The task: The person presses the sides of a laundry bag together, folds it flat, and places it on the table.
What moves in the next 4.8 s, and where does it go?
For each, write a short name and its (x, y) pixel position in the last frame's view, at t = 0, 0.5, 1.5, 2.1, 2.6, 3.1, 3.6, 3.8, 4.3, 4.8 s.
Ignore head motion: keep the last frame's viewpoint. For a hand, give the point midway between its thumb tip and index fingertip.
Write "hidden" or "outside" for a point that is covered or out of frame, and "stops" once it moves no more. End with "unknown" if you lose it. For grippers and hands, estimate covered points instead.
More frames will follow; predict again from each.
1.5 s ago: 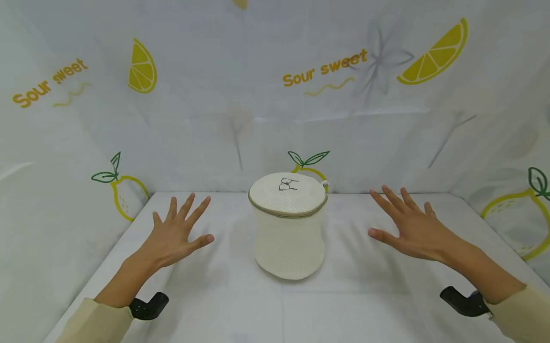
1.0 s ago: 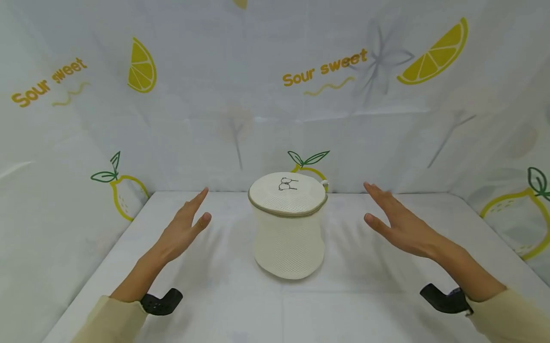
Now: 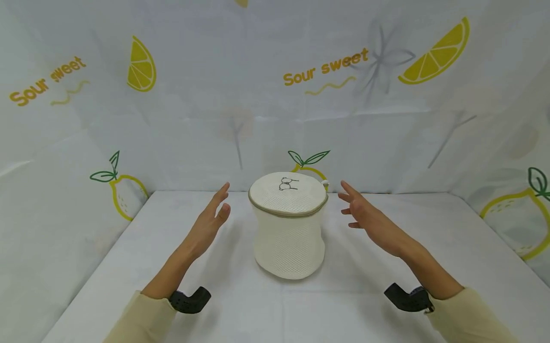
left hand: (234, 193) (245, 192) (262, 186) (266, 191) (272, 198) (275, 201) (276, 203) (278, 205) (278, 209) unknown
right hand: (352, 193) (340, 191) (332, 187) (328, 190) (324, 196) (322, 199) (322, 203) (320, 204) (318, 206) (317, 208)

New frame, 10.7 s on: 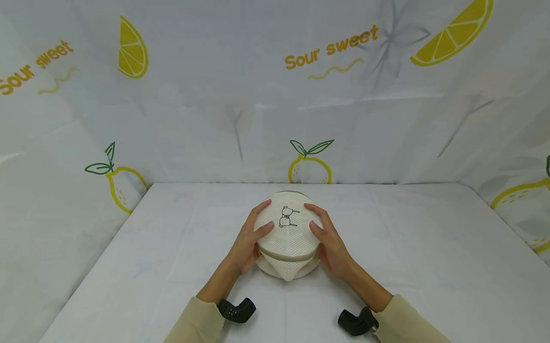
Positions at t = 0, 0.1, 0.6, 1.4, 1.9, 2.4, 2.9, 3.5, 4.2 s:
left hand: (278, 212) (277, 212) (276, 212) (280, 230) (279, 234) (276, 234) (276, 235) (273, 240) (279, 250)
right hand: (314, 214) (313, 215) (314, 215) (314, 216) (312, 216) (308, 218) (306, 225) (300, 246) (296, 254)

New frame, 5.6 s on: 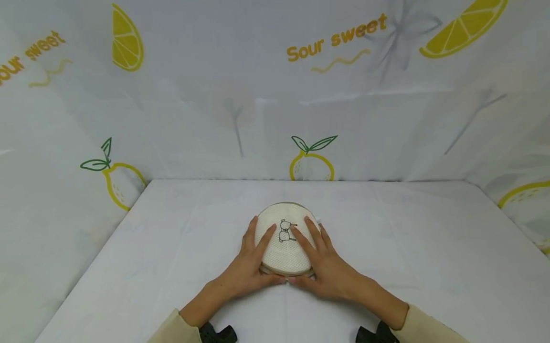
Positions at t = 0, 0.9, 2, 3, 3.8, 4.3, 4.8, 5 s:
left hand: (286, 253) (286, 255) (305, 220) (306, 228) (308, 229) (292, 197) (286, 218) (287, 226)

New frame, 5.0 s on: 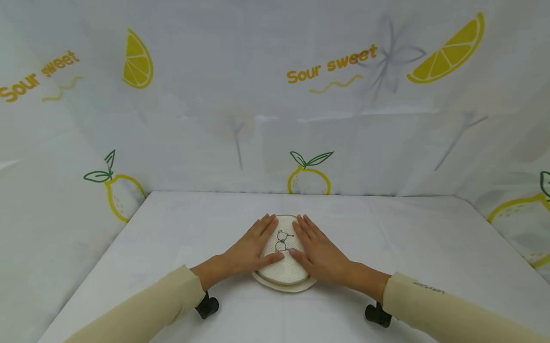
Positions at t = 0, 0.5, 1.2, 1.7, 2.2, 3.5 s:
left hand: (286, 237) (289, 244) (287, 239) (292, 227) (306, 234) unknown
right hand: (298, 238) (296, 245) (295, 243) (285, 281) (282, 291) (285, 296)

